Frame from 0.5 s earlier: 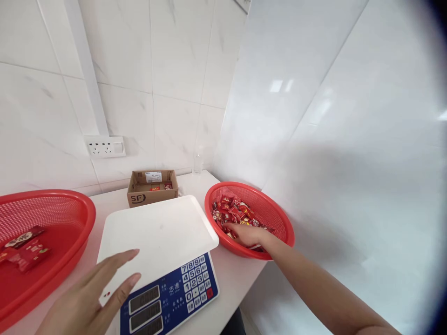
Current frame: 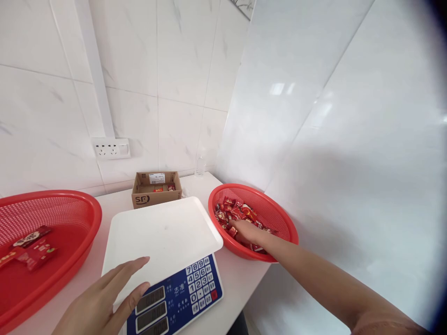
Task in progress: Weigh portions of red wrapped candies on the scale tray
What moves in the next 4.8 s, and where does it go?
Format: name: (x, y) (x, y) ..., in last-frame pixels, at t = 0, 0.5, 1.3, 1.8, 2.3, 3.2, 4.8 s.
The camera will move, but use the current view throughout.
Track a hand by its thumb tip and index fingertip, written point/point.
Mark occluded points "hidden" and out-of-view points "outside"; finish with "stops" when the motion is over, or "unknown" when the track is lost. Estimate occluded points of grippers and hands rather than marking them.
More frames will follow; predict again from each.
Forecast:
red candy with white label: hidden (226, 198) (154, 245) stops
flat red candy packet: hidden hidden (184, 215) (177, 232) (181, 233) stops
red candy with gold lettering: hidden hidden (188, 219) (189, 234) (173, 252) (170, 259) (170, 259)
right hand: (239, 237)/(230, 229) (222, 206)/(221, 199) (178, 223)/(179, 216) (180, 244)/(182, 234) (178, 258)/(167, 242) (232, 221)/(231, 217) (225, 207)/(226, 202)

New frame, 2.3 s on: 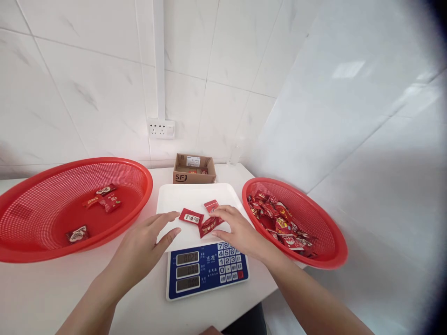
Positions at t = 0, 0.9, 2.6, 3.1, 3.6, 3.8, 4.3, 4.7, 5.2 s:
red candy with round logo: hidden hidden hidden hidden hidden (258, 191) (215, 207) (206, 212) (206, 212)
right hand: (214, 231)/(206, 215) (264, 213)/(263, 210) (257, 199)/(258, 195) unknown

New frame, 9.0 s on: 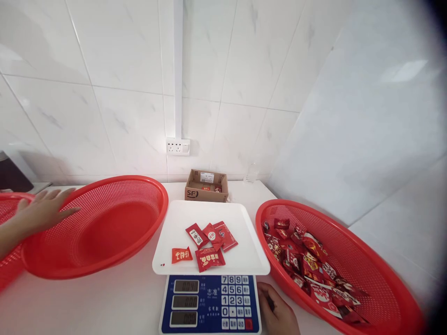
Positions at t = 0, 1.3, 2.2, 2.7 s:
red candy with white label: (196, 235) (161, 199) (122, 222) (122, 222)
red candy with gold lettering: (210, 258) (210, 258) (220, 255) (177, 224)
left hand: (92, 194)/(84, 187) (172, 199)/(165, 203) (222, 264)/(226, 252) (176, 229)/(184, 220)

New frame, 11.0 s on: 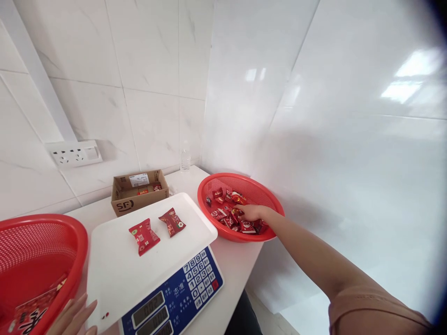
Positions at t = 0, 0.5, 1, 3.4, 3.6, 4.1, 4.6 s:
puffy bright red candy packet: (145, 236) (145, 236) (145, 236) (145, 236) (145, 236) (145, 236) (138, 246)
small orange-red candy: hidden hidden (220, 201) (171, 244) stops
small dark red candy: hidden hidden hidden (224, 195) (206, 203) (181, 214) (181, 214)
right hand: (239, 220)/(233, 207) (243, 217)/(243, 213) (220, 200)/(216, 198) (229, 198)/(221, 192) (210, 206)/(198, 201) (163, 246)/(153, 234) (139, 277)/(133, 261)

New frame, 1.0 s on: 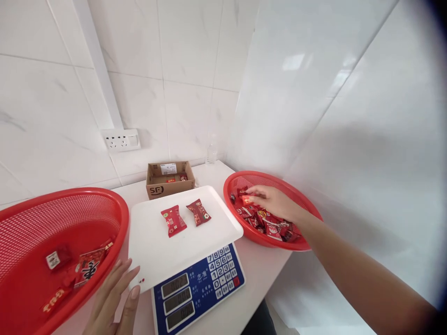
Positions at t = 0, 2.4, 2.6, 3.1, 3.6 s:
puffy bright red candy packet: (174, 221) (174, 221) (174, 221) (174, 221) (169, 228)
small orange-red candy: (247, 199) (196, 232) stops
small dark red candy: hidden (252, 193) (233, 199) (207, 206) (207, 206)
right hand: (249, 198)/(245, 195) (259, 197)/(250, 190) (239, 202)/(226, 196) (191, 232)/(181, 219) (171, 256)/(165, 240)

